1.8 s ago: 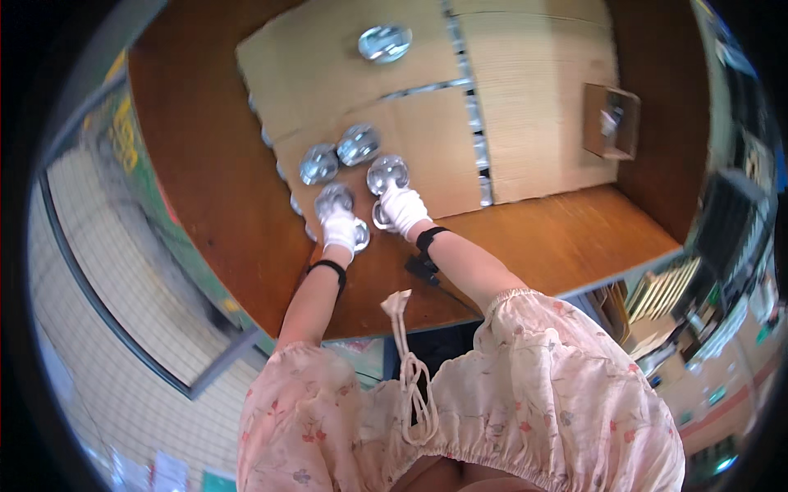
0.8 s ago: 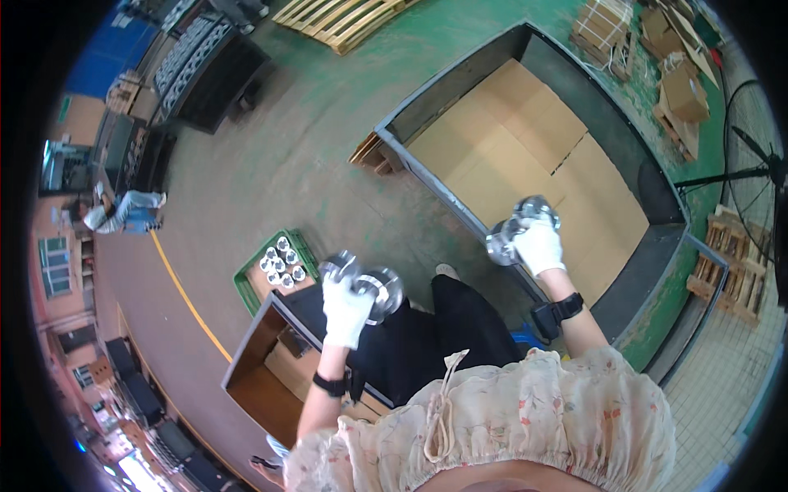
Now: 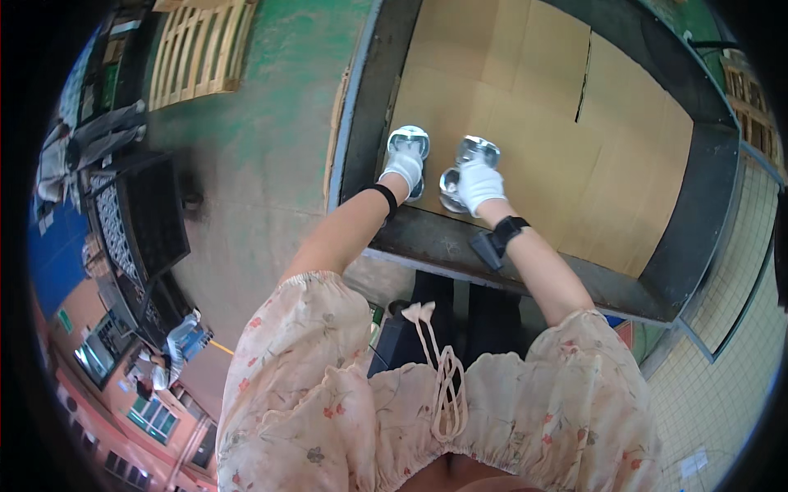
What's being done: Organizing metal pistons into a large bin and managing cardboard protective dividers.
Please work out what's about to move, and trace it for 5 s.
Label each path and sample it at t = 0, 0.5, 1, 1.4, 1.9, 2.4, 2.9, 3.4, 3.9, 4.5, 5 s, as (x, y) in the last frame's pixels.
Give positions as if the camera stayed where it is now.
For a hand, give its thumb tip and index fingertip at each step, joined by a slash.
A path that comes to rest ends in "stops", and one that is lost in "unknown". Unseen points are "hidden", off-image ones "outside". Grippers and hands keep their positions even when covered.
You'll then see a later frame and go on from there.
pair of metal pistons: (468, 172) (443, 163) (437, 170) (438, 169) (437, 181) stops
metal piston: (527, 393) (527, 393) (527, 393) (527, 393) (527, 393) (527, 393) (527, 393) (527, 393) (530, 374) (512, 380) (516, 366)
metal piston: (510, 391) (510, 391) (510, 391) (510, 391) (510, 391) (510, 391) (510, 391) (510, 391) (507, 390) (505, 381) (506, 367)
left hand: (412, 164)/(412, 149) (401, 175)/(401, 171) (402, 174)/(404, 169) (402, 174)/(404, 164) (395, 300)/(389, 289) (459, 394)/(461, 391) (513, 425)/(521, 418) (531, 386)/(527, 387) (536, 371)/(536, 369) (518, 376)/(516, 375) (480, 399)/(474, 400)
right hand: (464, 177)/(467, 168) (433, 167)/(443, 163) (427, 176)/(437, 173) (430, 179)/(438, 171) (493, 191)/(490, 179) (469, 287)/(457, 282) (438, 374)/(438, 371) (483, 400)/(486, 397) (502, 385)/(503, 382) (509, 374)/(512, 372) (514, 363)/(512, 359)

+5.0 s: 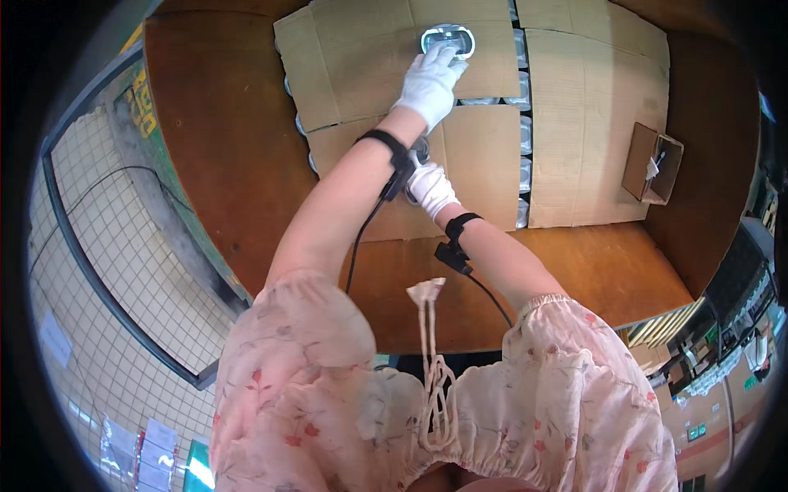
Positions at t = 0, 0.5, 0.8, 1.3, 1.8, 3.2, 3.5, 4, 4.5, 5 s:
metal piston: (416, 189) (511, 228) (615, 394) (549, 475) (527, 451) (569, 382) (569, 385) stops
metal piston: (419, 150) (521, 179) (639, 339) (556, 449) (513, 438) (553, 371) stops
metal piston: (447, 43) (516, 128) (667, 305) (619, 455) (587, 446) (593, 433) (592, 437) (593, 435) (590, 436) (583, 427)
left hand: (450, 79)/(463, 64) (520, 128)/(515, 122) (649, 304)/(655, 281) (619, 448)/(625, 435) (588, 437)/(589, 427) (590, 420)/(592, 417) (590, 422)/(592, 418) (591, 416)/(593, 412) (586, 415)/(587, 410) (573, 408)/(570, 406)
right hand: (414, 173)/(414, 165) (512, 199)/(513, 199) (607, 364)/(610, 350) (543, 455)/(546, 447) (513, 438)/(511, 433) (557, 368)/(556, 367) (557, 370)/(559, 367) (558, 369)/(558, 368) (558, 369)/(559, 365) (572, 408)/(570, 393)

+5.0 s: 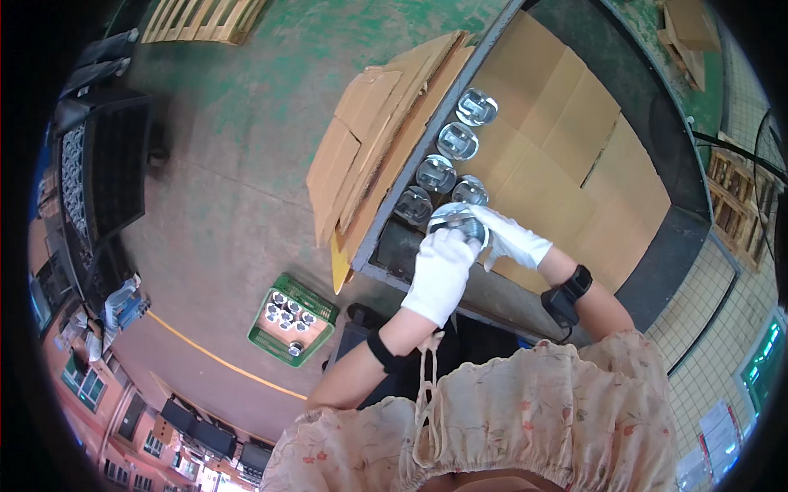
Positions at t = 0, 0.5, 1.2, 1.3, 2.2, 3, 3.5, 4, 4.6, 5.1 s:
pair of metal pistons: (468, 194) (468, 194) (468, 194) (468, 194) (468, 194) (462, 203) (462, 204) (457, 206) (463, 216) (463, 216)
metal piston: (458, 229) (509, 95) (487, 76) (521, 70) (495, 75) stops
left hand: (465, 256)/(471, 244) (435, 263)/(433, 240) (427, 276)/(432, 254) (445, 267)/(452, 244) (435, 272)/(439, 261) (435, 274)/(439, 261) (436, 273)/(440, 259) (435, 274)/(439, 261) (431, 282)/(433, 272) (419, 387)/(420, 383)
right hand: (472, 216)/(461, 217) (521, 100)/(522, 103) (499, 81)/(503, 83) (529, 71)/(533, 78) (425, 195)/(420, 190) (432, 219)/(434, 200) (457, 214)/(456, 205) (456, 217)/(455, 212) (529, 259)/(532, 253) (544, 230)/(540, 228)

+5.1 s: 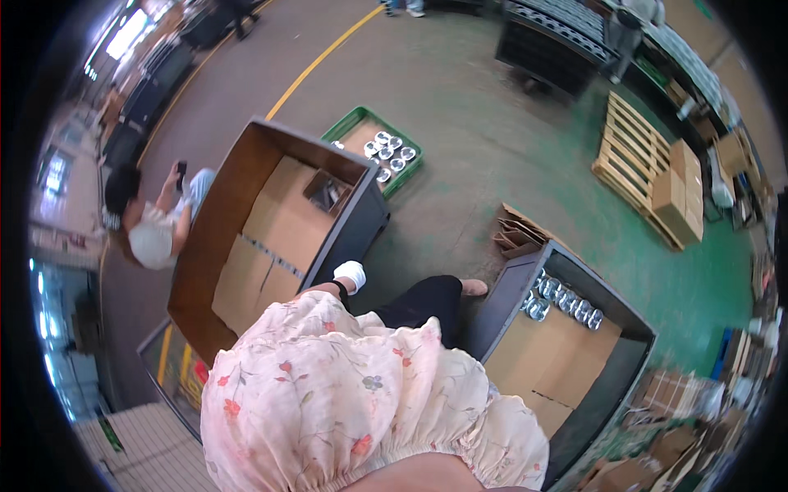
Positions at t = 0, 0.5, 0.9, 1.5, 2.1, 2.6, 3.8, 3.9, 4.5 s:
left hand: (358, 276)/(357, 277) (342, 301)/(346, 298) (313, 335)/(316, 338) (290, 301)/(293, 306) (301, 249)/(298, 259) (330, 221)/(326, 234) (284, 259)/(282, 264) (281, 254)/(278, 259) (246, 234)/(251, 238)
right hand: (481, 379)/(478, 378) (486, 295)/(486, 295) (458, 234)/(456, 229) (429, 204)/(432, 202) (354, 168)/(366, 167) (364, 171)/(369, 161) (388, 170)/(389, 157) stops

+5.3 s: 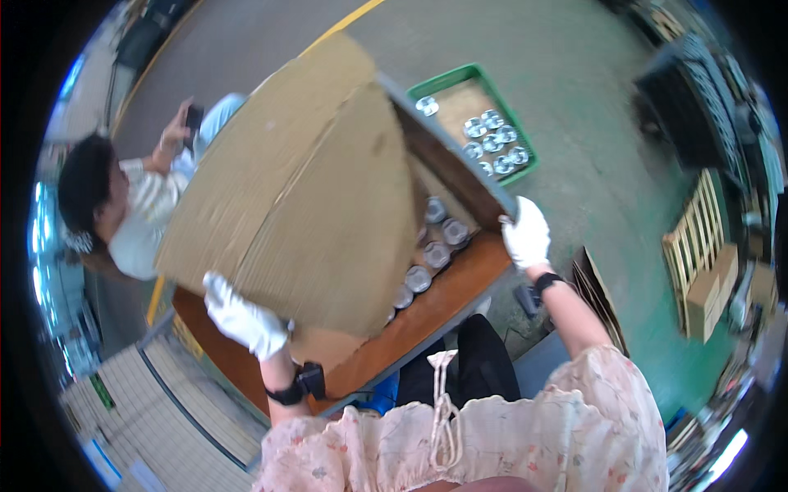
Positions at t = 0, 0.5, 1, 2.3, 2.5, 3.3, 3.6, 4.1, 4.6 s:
cardboard divider sheet: (302, 203) hidden (700, 116) (602, 285) stops
stool with reddish woven seat: hidden hidden hidden hidden hidden (355, 448) (355, 448) (346, 434) (356, 433)
right hand: (507, 219)/(516, 206) (410, 445)/(465, 386) (668, 333)/(695, 319) (622, 339)/(619, 336) (558, 326)/(554, 318) (541, 317)/(542, 315) (507, 296)/(508, 284) (449, 274)/(454, 258) (444, 280)/(443, 271)

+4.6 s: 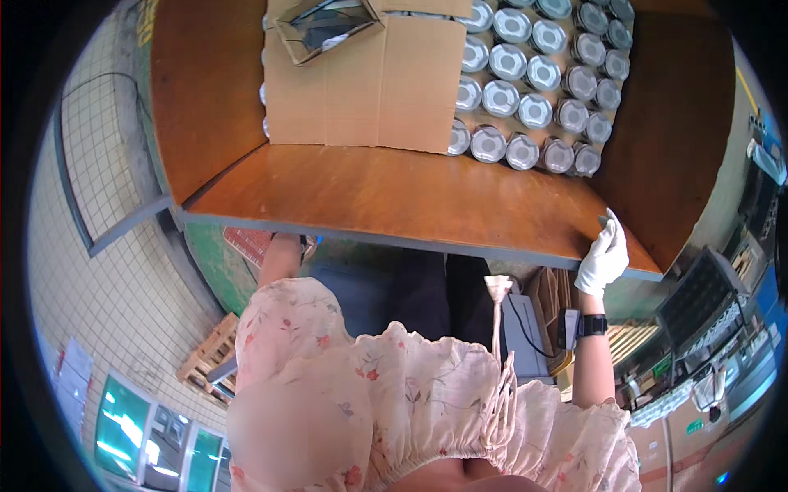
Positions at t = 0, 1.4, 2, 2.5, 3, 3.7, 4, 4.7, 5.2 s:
stool with reddish woven seat: (256, 245) (431, 263) hidden hidden hidden hidden hidden hidden hidden
metal piston: (534, 111) (534, 111) (534, 111) (534, 111) (534, 111) (534, 111) (534, 108) (595, 316) (574, 342)
left hand: (318, 207)/(308, 203) (400, 219)/(403, 198) (422, 202)/(427, 193) (441, 223)/(435, 205) (440, 203)/(467, 189) (507, 116)/(514, 81) (532, 126)/(536, 84) (571, 308)/(639, 322) (577, 341)/(594, 290)
right hand: (612, 225)/(610, 212) (584, 220)/(586, 214) (614, 256)/(624, 254) (532, 303)/(543, 302) (529, 339)/(551, 338) (529, 253)/(536, 248) (521, 250)/(524, 252) (580, 307)/(613, 292) (563, 345)/(575, 339)

